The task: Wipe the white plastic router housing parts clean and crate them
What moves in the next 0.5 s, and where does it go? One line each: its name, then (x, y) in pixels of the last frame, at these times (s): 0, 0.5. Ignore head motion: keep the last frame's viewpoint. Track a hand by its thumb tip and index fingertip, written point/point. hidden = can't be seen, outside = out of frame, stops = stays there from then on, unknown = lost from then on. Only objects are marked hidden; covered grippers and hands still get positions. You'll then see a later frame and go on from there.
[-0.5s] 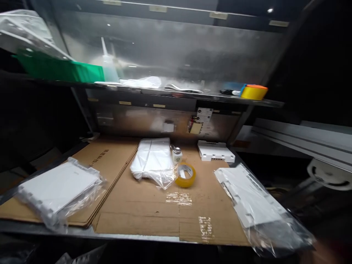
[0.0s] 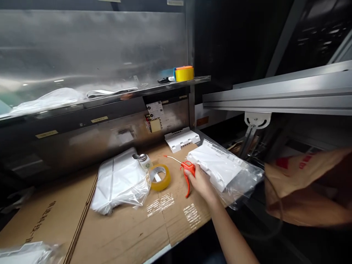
right hand: (186, 172)/(188, 170) (204, 197)/(193, 200)

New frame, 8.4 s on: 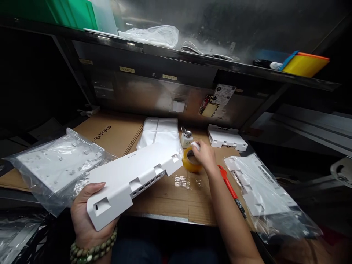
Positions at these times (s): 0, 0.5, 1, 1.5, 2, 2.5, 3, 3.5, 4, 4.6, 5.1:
white plastic router housing: hidden (140, 180) (141, 177) (144, 177) (147, 177) (149, 177) (152, 183) (155, 180) (161, 178) (165, 178) (161, 179)
small white wipe: (195, 145) (190, 132) (190, 127) (145, 199) (158, 185) (213, 170) (208, 174) (224, 175) (232, 181) (189, 181) (183, 187)
right hand: (193, 145)/(194, 144) (190, 132)/(189, 133) (189, 129)/(189, 129) (140, 198)/(139, 193) (154, 186)/(153, 182) (215, 166)/(211, 165) (211, 170)/(206, 167) (225, 175)/(221, 172) (234, 181)/(231, 176) (184, 183)/(183, 177) (179, 185)/(175, 183)

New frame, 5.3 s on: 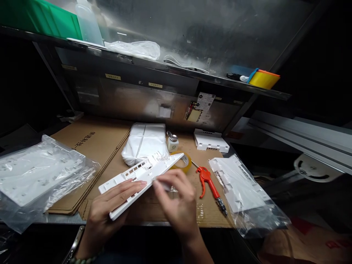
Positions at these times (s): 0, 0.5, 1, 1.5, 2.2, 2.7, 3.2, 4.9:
white plastic router housing: (142, 180) (142, 183) (141, 181) (144, 176) (144, 178) (147, 173) (139, 172) (135, 202)
small white wipe: (163, 184) (171, 178) (208, 163) (167, 177) (168, 177) (168, 189) (141, 206) (189, 165)
left hand: (131, 199)/(144, 189) (129, 201)/(139, 191) (125, 193)/(126, 184) (129, 192)/(135, 183) (128, 195)/(138, 186) (129, 164)/(137, 158) (121, 163)/(109, 151) (105, 189)/(99, 173)
right hand: (160, 181)/(156, 180) (167, 174)/(163, 172) (205, 160)/(207, 160) (160, 177)/(160, 172) (166, 176)/(166, 171) (162, 193)/(161, 186) (132, 210)/(128, 205) (188, 164)/(186, 163)

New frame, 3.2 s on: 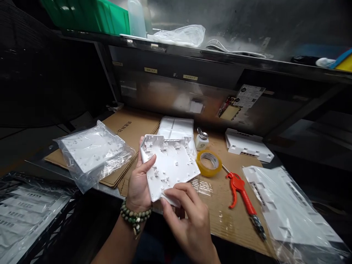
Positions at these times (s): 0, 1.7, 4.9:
white plastic router housing: (169, 166) (163, 193) hidden
small white wipe: (169, 199) (224, 169) (207, 164)
left hand: (156, 154)/(144, 140) (140, 175)/(134, 158) unknown
right hand: (163, 202)/(161, 197) (222, 167)/(219, 166) unknown

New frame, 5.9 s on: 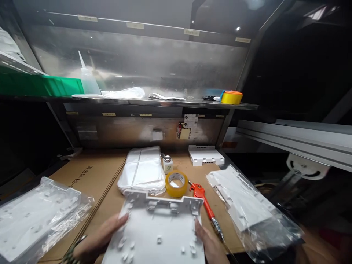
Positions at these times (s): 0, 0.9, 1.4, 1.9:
white plastic router housing: (157, 233) (212, 211) (144, 221) (146, 221)
left hand: (134, 201)/(142, 213) (144, 171)/(140, 166) (154, 181)/(149, 171) (147, 175)/(147, 179)
right hand: (199, 220)/(187, 218) (244, 218)/(233, 211) (183, 194)/(173, 193) (178, 195)/(170, 196)

